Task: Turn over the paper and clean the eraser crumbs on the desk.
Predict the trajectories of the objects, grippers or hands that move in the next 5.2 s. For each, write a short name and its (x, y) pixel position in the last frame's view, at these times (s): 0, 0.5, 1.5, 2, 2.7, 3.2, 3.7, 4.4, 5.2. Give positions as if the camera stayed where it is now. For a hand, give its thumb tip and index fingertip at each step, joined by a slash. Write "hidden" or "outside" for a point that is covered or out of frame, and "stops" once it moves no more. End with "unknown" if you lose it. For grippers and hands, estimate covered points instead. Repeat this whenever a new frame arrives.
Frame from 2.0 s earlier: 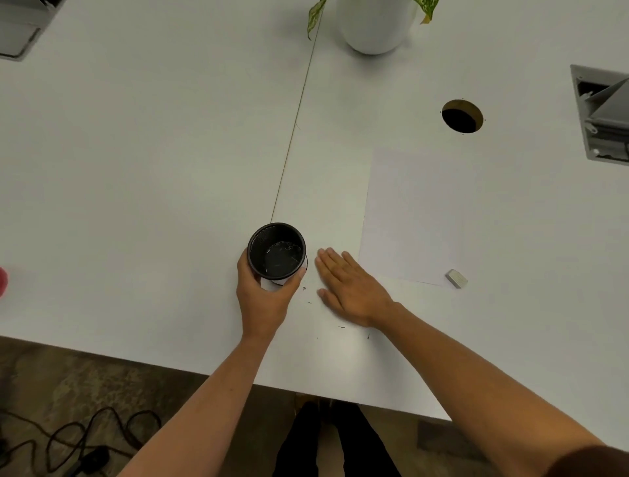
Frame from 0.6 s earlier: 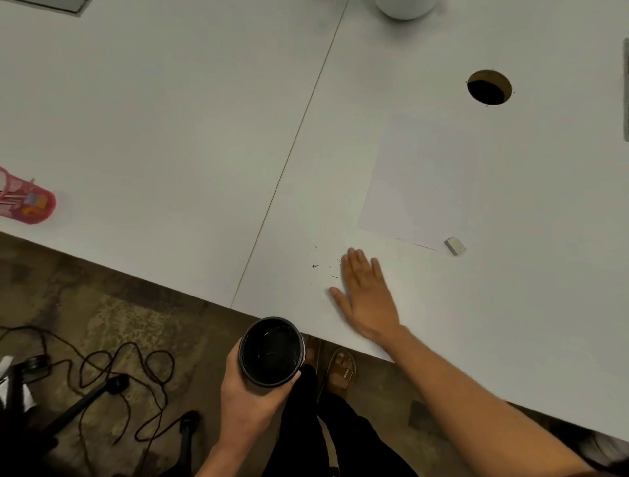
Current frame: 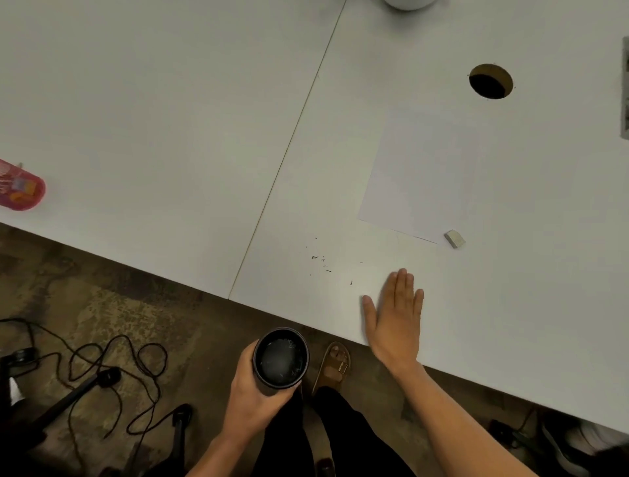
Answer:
cup with black interior: (280, 360) (282, 355) (289, 354) (289, 345) (299, 335) (289, 330) (297, 333) stops
dark eraser crumbs: (325, 267) (325, 267) (311, 259) (306, 280) (306, 280) (306, 280) (306, 280) (306, 280) hidden
left hand: (301, 389)/(269, 340) (296, 385)/(270, 337) (302, 382)/(277, 335) (299, 371)/(278, 327) (312, 356)/(290, 315) (308, 347)/(288, 306) (314, 350)/(288, 308) (313, 348)/(286, 311) (312, 351)/(285, 315)
right hand: (368, 296)/(398, 274) (337, 281)/(364, 255) (313, 273)/(321, 242) (310, 243)/(318, 215) (322, 275)/(336, 237) (286, 335)/(298, 287) (325, 312)/(357, 280) (297, 293)/(318, 255) (313, 312)/(336, 276)

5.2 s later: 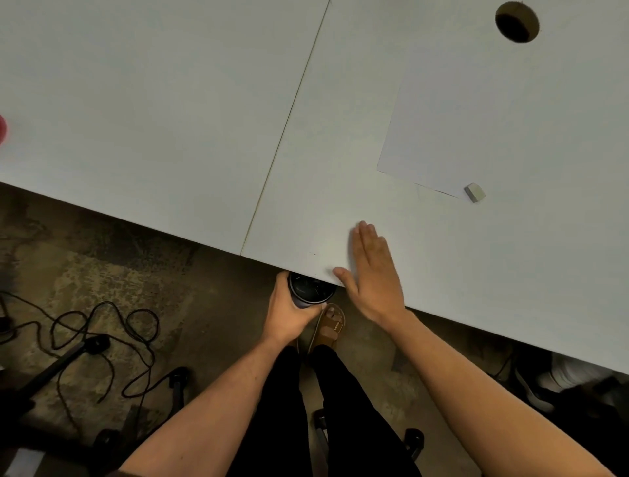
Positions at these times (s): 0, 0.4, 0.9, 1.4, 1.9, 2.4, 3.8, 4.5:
cup with black interior: (311, 290) (298, 289) (310, 290) (298, 291) (293, 291) (309, 293) (299, 297) (295, 326)
left hand: (329, 307)/(298, 272) (317, 306)/(298, 280) (326, 307)/(296, 273) (319, 308)/(298, 277) (321, 306)/(297, 277) (326, 310)/(296, 274) (322, 311)/(303, 281) (319, 365)/(283, 303)
right hand: (336, 266)/(357, 229) (299, 323)/(305, 273) (329, 266)/(351, 226) (299, 320)/(303, 272) (297, 328)/(299, 280) (322, 299)/(354, 264) (298, 316)/(302, 275) (383, 292)/(396, 261)

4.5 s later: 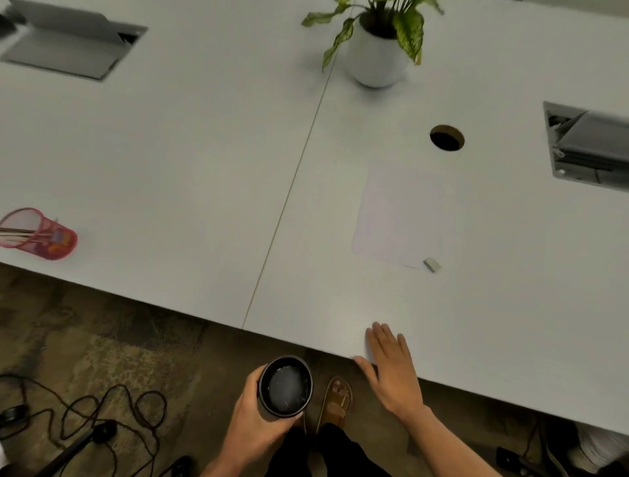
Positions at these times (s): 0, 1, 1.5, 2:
cup with black interior: (285, 388) (305, 222) stops
white paper sheet: (400, 217) (402, 212) (387, 249) (388, 263)
left hand: (305, 423)/(275, 367) (322, 239)/(299, 207) (319, 236)/(295, 206) (312, 257)/(283, 226)
right hand: (359, 354)/(370, 326) (407, 262)/(417, 243) (401, 300)/(405, 283) (394, 317)/(408, 296)

